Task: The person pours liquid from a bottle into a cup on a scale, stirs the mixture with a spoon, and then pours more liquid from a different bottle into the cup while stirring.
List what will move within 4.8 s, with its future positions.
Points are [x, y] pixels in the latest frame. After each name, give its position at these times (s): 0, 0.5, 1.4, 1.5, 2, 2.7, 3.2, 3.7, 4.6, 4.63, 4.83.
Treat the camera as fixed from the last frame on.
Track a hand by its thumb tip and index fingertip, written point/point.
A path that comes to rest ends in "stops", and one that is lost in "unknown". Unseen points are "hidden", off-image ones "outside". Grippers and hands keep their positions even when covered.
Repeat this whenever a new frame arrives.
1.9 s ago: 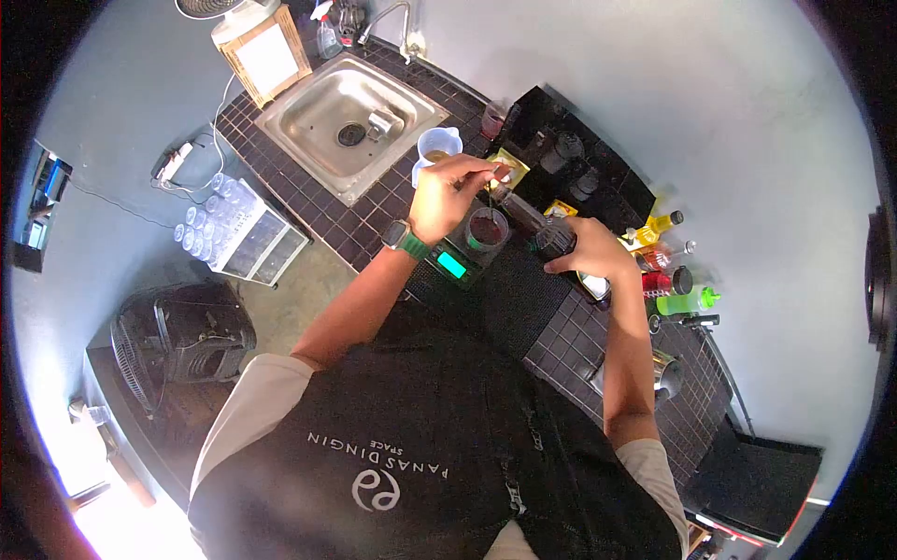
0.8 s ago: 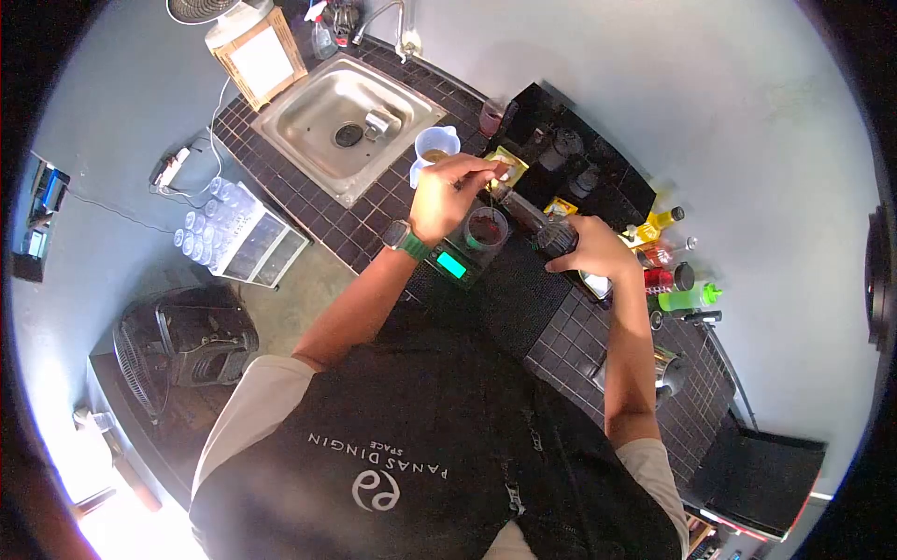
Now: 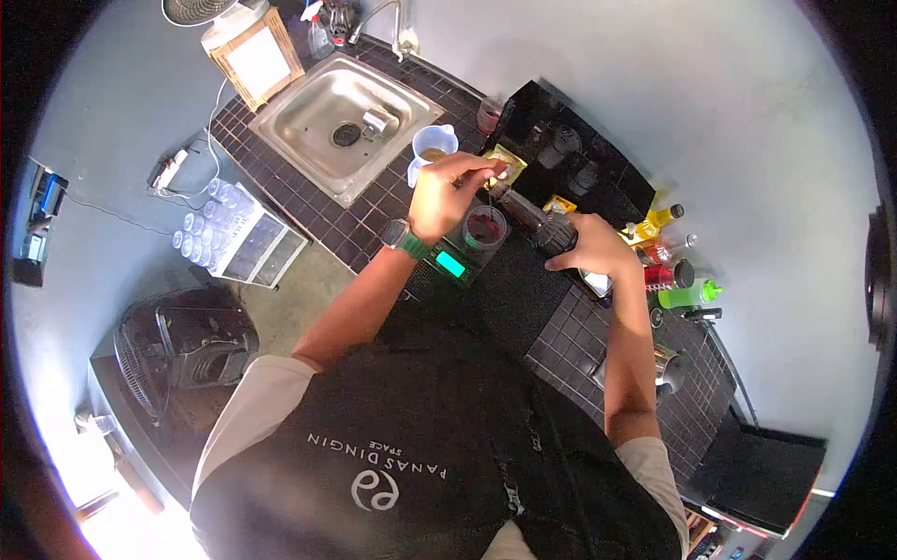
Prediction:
glass bottle of dark syrup: [544, 225] [544, 226] [542, 227] [542, 228] [543, 229] [544, 230] [543, 232] [542, 233] [577, 305] [577, 306] [587, 325]
right hand: [553, 267]/[561, 231] [554, 268]/[560, 231] [552, 268]/[557, 229] [552, 269]/[557, 230] [551, 268]/[558, 232] [553, 270]/[559, 234] [553, 272]/[562, 235] [552, 274]/[558, 238] [549, 317]/[572, 293] [550, 319]/[574, 297] [561, 332]/[586, 314]

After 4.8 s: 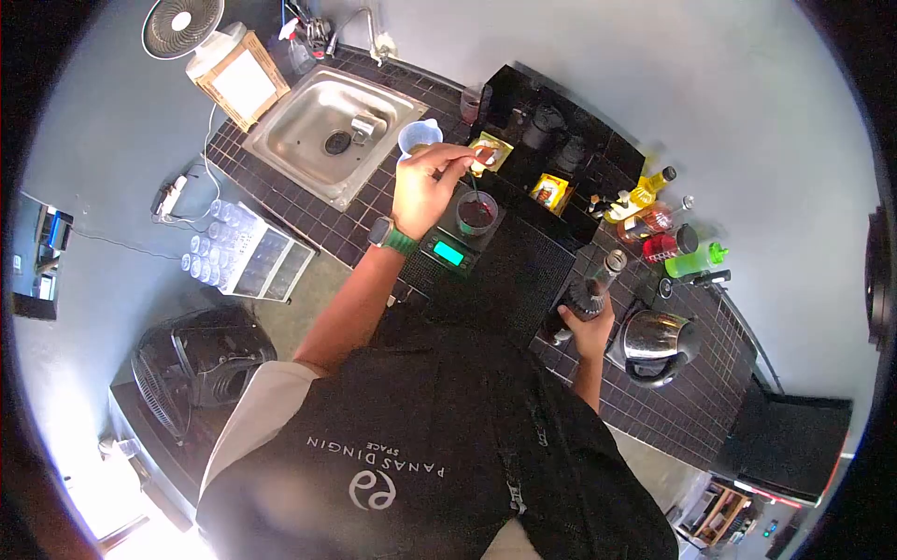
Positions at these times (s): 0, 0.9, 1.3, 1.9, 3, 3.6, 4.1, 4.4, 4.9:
glass bottle of dark syrup: [586, 295] [602, 332] [612, 341] [612, 339] [606, 345] [597, 344] stops
metal bar spoon with fork end: [474, 183] [497, 195] [502, 202] [503, 203] [505, 208] [502, 202] [502, 206] [500, 202] [489, 198]
left hand: [469, 162]/[470, 151] [488, 172]/[491, 164] [492, 180]/[495, 170] [496, 184]/[499, 174] [498, 190]/[500, 182] [497, 186]/[499, 177] [499, 191]/[502, 180] [500, 189]/[505, 178] [431, 168]/[433, 150]
right hand: [560, 306]/[585, 285] [585, 339]/[608, 323] [594, 344]/[621, 333] [594, 339]/[622, 332] [582, 354]/[627, 344] [626, 391]/[644, 387] [617, 309]/[627, 302] [501, 212]/[510, 188] [497, 191]/[502, 194]

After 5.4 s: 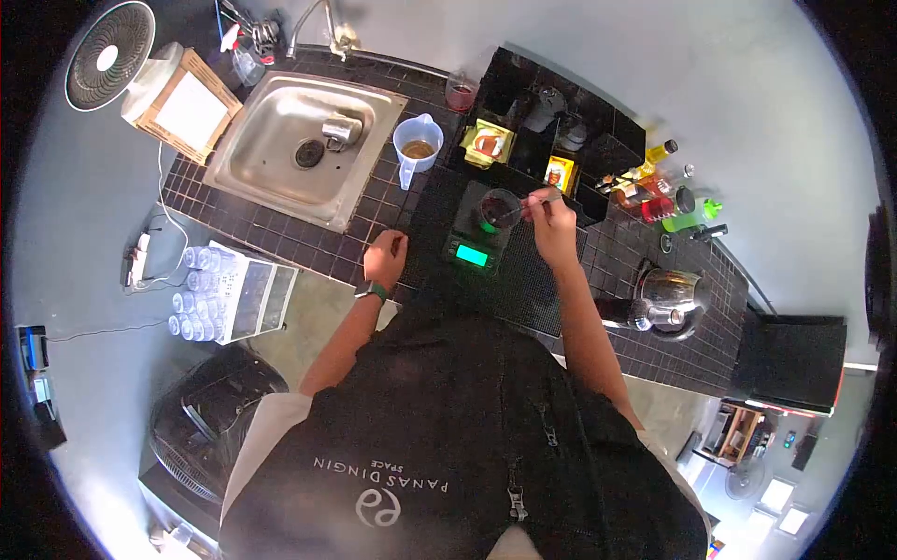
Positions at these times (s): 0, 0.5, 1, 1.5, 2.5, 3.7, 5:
metal bar spoon with fork end: [521, 207] [515, 201] [513, 199] [520, 206] [534, 192] [576, 344] [638, 297]
clear cup of dark red drink: [498, 211] [498, 211] [498, 211] [498, 211] [501, 204] [494, 302] [540, 266]
left hand: [406, 235]/[402, 234] [404, 231]/[398, 234] [404, 230]/[398, 233] [406, 224]/[396, 222] [510, 227]/[497, 175] [504, 346]/[493, 265] [572, 297]/[549, 240]
right hand: [529, 197]/[531, 196] [525, 192]/[521, 196] [520, 189]/[515, 184] [527, 203]/[521, 196] [542, 199]/[539, 189] [586, 348]/[586, 339] [645, 307]/[646, 297]

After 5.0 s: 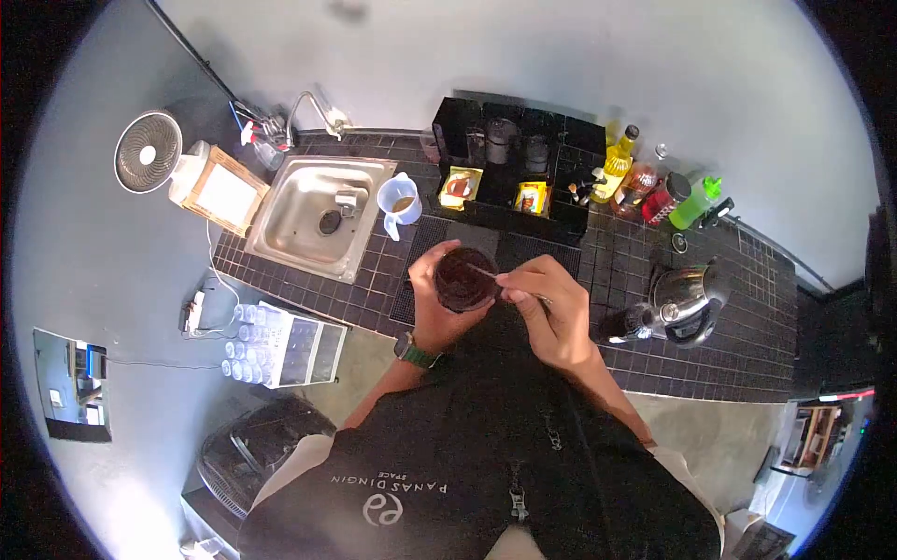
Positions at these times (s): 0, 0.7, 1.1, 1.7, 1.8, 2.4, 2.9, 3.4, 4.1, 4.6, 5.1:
metal bar spoon with fork end: [496, 277] [487, 253] [461, 223] [382, 139] [354, 131] [325, 173] [446, 360] [472, 302] [498, 364] [509, 333] [478, 316]
clear cup of dark red drink: [464, 279] [442, 264] [429, 238] [385, 211] [378, 206] [393, 240] [444, 337] [464, 331] [478, 333] stops
left hand: [495, 302]/[445, 250] [472, 282]/[415, 240] [457, 265]/[401, 210] [404, 248]/[361, 158] [396, 246]/[355, 145] [409, 313]/[378, 145] [447, 401]/[436, 265] [458, 400]/[462, 269] [474, 390]/[475, 274] [478, 385]/[484, 267] [474, 391]/[482, 274]
right hand: [514, 288]/[504, 275] [501, 257]/[490, 242] [448, 194]/[430, 180] [350, 80]/[330, 86] [315, 63]/[301, 73] [188, 58]/[214, 85] [364, 309]/[358, 303] [439, 231]/[416, 241] [475, 330]/[450, 332] [475, 288]/[452, 289] [454, 274]/[427, 262]

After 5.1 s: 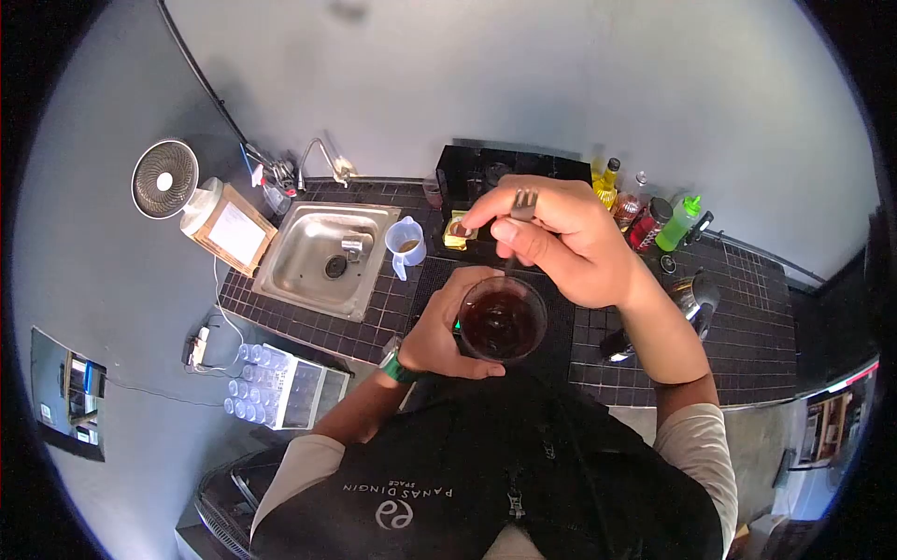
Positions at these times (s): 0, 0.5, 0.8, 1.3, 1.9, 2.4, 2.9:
metal bar spoon with fork end: [510, 266] [490, 282] [502, 300] [487, 307] [478, 302] [456, 307] [456, 293]
clear cup of dark red drink: [502, 319] [489, 317] [481, 322] [467, 323] [448, 323] [442, 325] [444, 306]
left hand: [498, 375]/[498, 273] [488, 373]/[482, 271] [482, 377]/[477, 275] [473, 378]/[456, 275] [466, 362]/[430, 283] [461, 352]/[421, 296] [463, 340]/[428, 276]
right hand: [494, 232]/[470, 232] [481, 263]/[463, 257] [485, 265]/[467, 275] [482, 272]/[469, 277] [501, 295]/[496, 285] [473, 312]/[469, 307] [485, 297]/[483, 287]

